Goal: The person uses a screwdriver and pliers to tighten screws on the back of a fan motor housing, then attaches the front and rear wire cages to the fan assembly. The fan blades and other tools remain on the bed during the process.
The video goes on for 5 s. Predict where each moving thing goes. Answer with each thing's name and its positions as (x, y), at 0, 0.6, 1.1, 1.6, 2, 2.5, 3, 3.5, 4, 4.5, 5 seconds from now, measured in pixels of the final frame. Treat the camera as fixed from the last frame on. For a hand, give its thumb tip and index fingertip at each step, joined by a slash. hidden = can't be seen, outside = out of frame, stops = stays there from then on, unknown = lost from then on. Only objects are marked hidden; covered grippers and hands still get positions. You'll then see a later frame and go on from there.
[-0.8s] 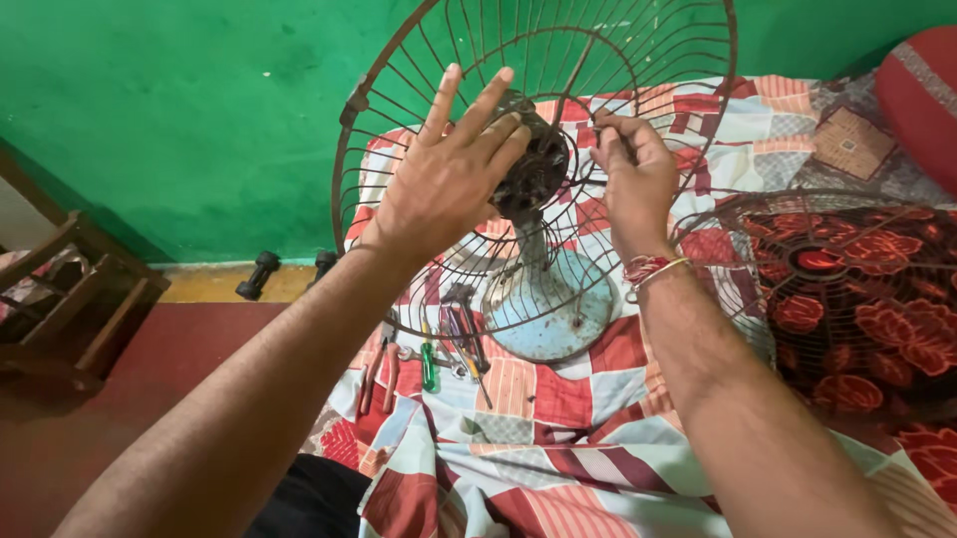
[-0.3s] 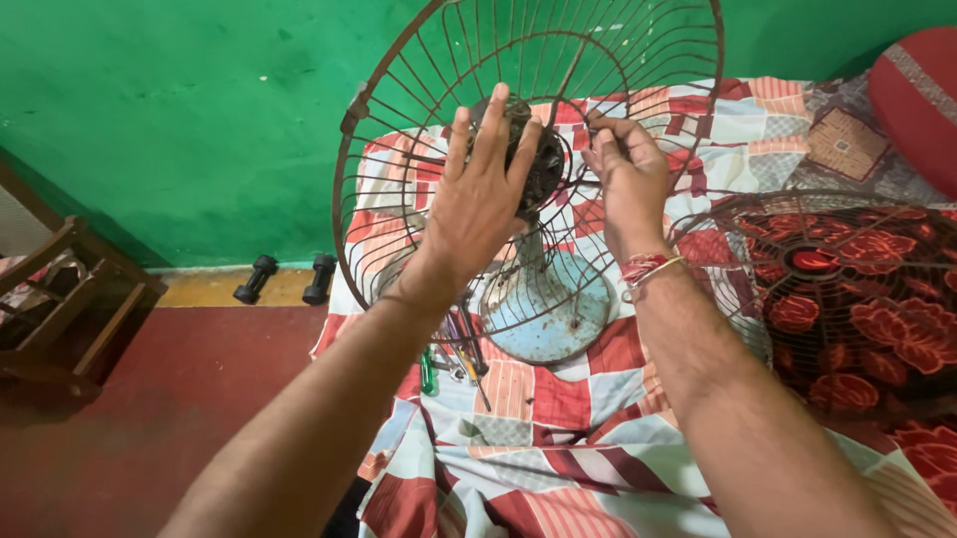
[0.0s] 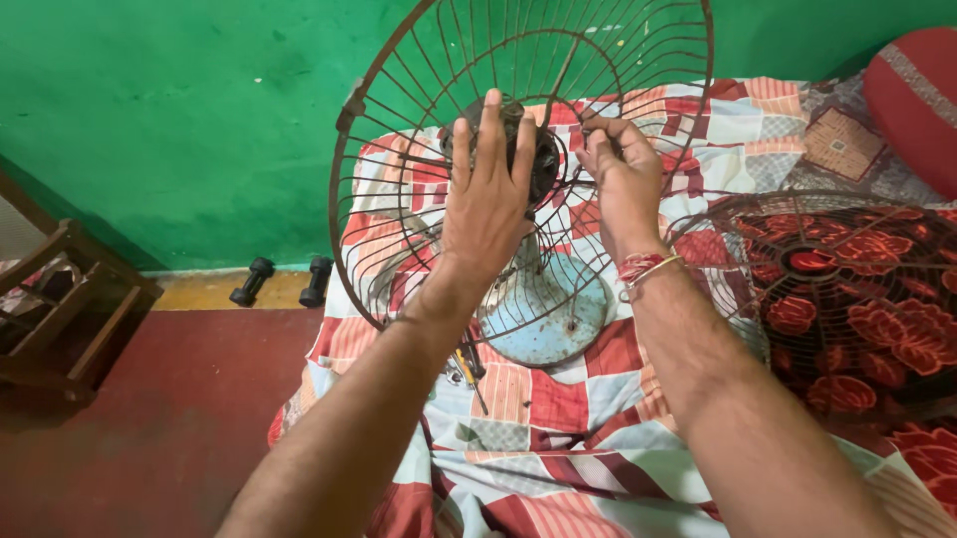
left hand: (527, 220)/(525, 116) (513, 173)/(524, 108) (507, 166)/(520, 107) (507, 161)/(521, 99) (504, 155)/(524, 95) (513, 159)/(525, 94) (518, 158)/(525, 95) (520, 158)/(526, 93) (515, 157)/(524, 94) (513, 156)/(524, 94) (521, 159)/(524, 98)
right hand: (596, 131)/(587, 125) (592, 174)/(588, 164) (562, 187)/(562, 173) (562, 184)/(562, 171) (561, 185)/(563, 172) (563, 180)/(563, 170) (555, 178)/(560, 169) (554, 175)/(565, 177) (557, 179)/(559, 172) (550, 182)/(562, 163) (548, 177)/(567, 180)

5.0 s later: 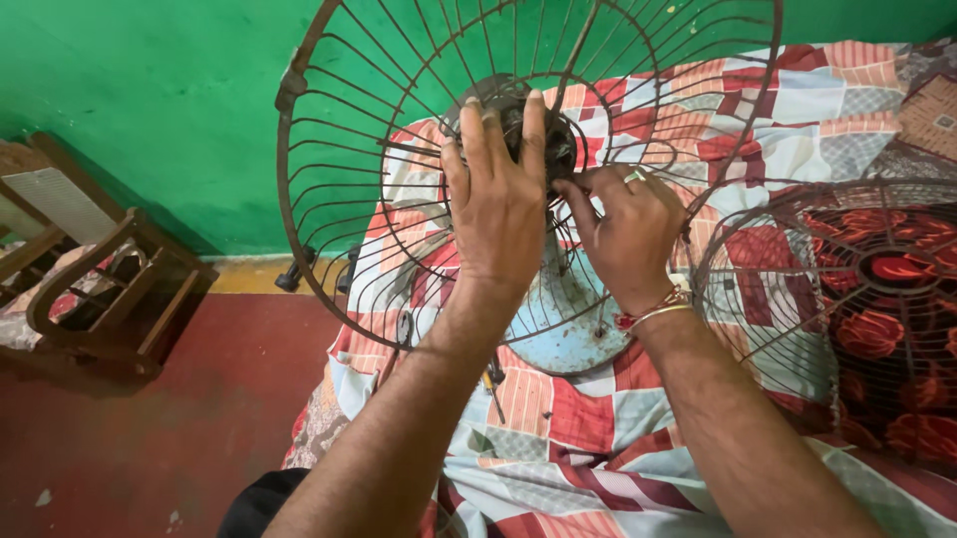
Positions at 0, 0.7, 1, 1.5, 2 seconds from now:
right hand: (560, 181)/(582, 184) (558, 186)/(574, 167) (558, 183)/(582, 178) (557, 183)/(573, 167) (555, 184)/(572, 182)

